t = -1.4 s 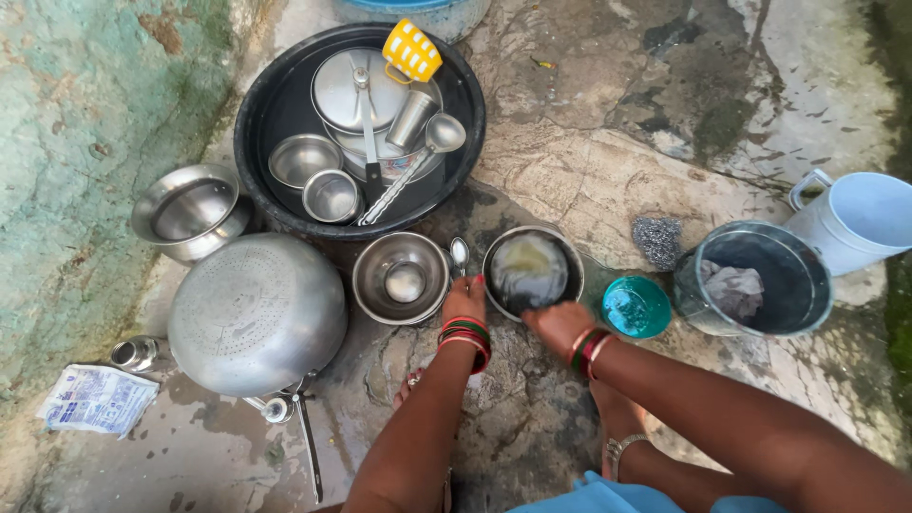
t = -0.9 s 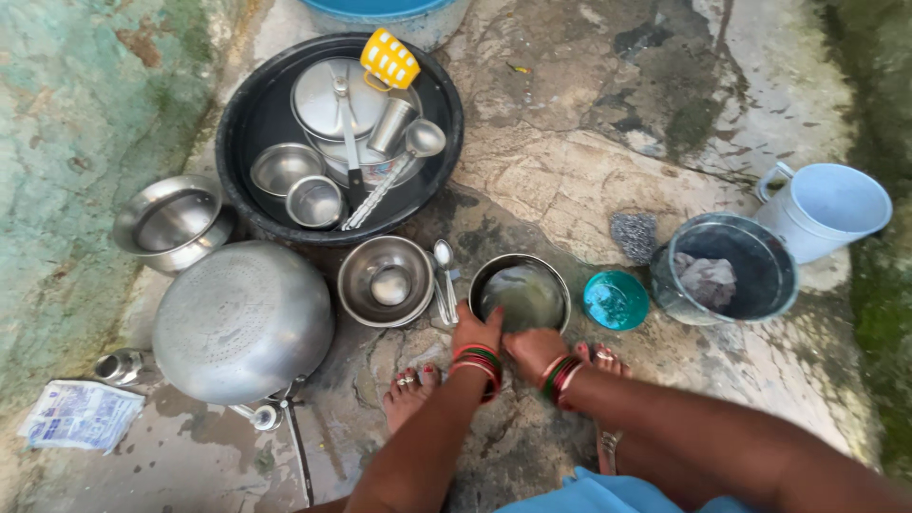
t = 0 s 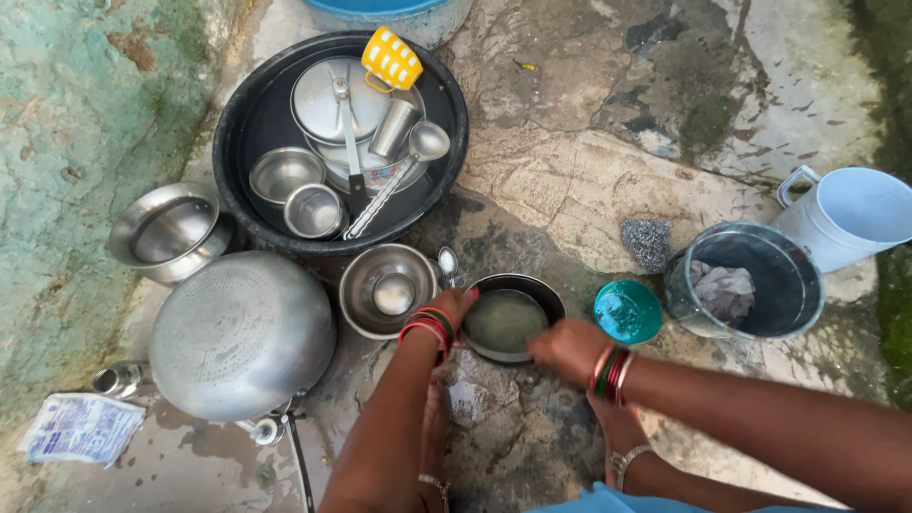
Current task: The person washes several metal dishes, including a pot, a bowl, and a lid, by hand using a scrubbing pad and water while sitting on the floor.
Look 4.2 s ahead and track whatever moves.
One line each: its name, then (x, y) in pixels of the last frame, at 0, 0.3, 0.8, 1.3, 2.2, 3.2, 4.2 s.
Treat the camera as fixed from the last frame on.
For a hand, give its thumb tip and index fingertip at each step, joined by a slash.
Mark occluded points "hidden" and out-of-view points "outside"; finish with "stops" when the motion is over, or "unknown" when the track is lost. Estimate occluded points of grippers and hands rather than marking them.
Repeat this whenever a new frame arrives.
small black pot with steel rim: (510, 318) (550, 181) (522, 283) (522, 282) (516, 283) (538, 313) (536, 314)
steel wool scrubber: (647, 242) (647, 242) (647, 242) (624, 270) (593, 309) (504, 303) (519, 316)
left hand: (473, 294)/(469, 299) (457, 254)/(470, 261) (479, 275)/(483, 277) (485, 298)/(476, 272) (483, 289)/(478, 278) (486, 308)/(487, 293) (482, 309)/(483, 304)
right hand: (543, 356)/(543, 356) (567, 163)/(565, 164) (560, 307)/(551, 301) (630, 232)/(639, 234) (615, 327)/(604, 323) (521, 312)/(520, 303) (543, 318)/(543, 317)

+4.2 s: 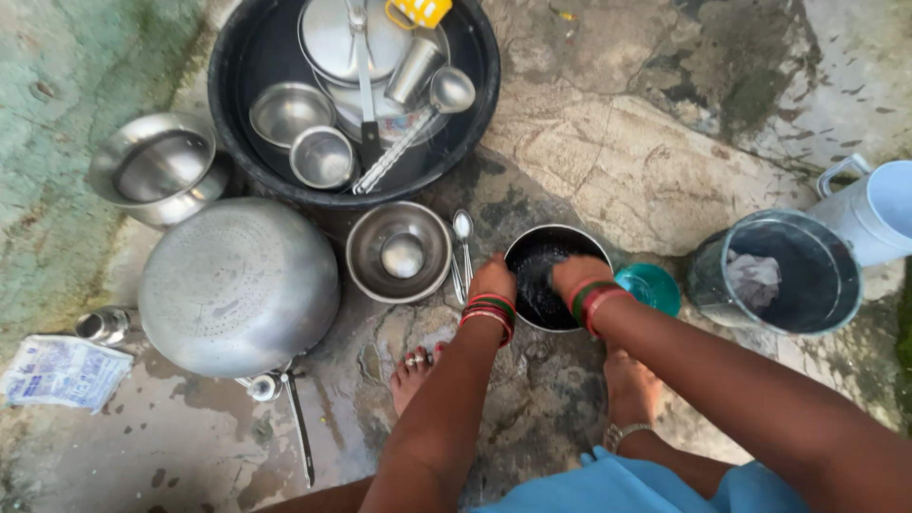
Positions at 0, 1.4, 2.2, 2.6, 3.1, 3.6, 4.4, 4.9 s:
small black pot with steel rim: (557, 276) (561, 271) (557, 270) (563, 273) (521, 254) (521, 244) (524, 233) (509, 262)
steel wool scrubber: (543, 278) (539, 287) (552, 266) (544, 298) hidden hidden hidden hidden
left hand: (501, 268)/(501, 262) (500, 267)/(502, 263) (502, 268)/(503, 262) (510, 263)/(508, 262) (513, 218)/(535, 198) (503, 217)/(533, 199) (513, 216)/(521, 176) (505, 222)/(531, 208)
right hand: (564, 281)/(563, 280) (556, 293)/(554, 295) (576, 268)/(570, 265) (551, 328)/(542, 304) (524, 290)/(507, 274) (505, 296)/(489, 280) (496, 282)/(496, 264) (524, 289)/(506, 262)

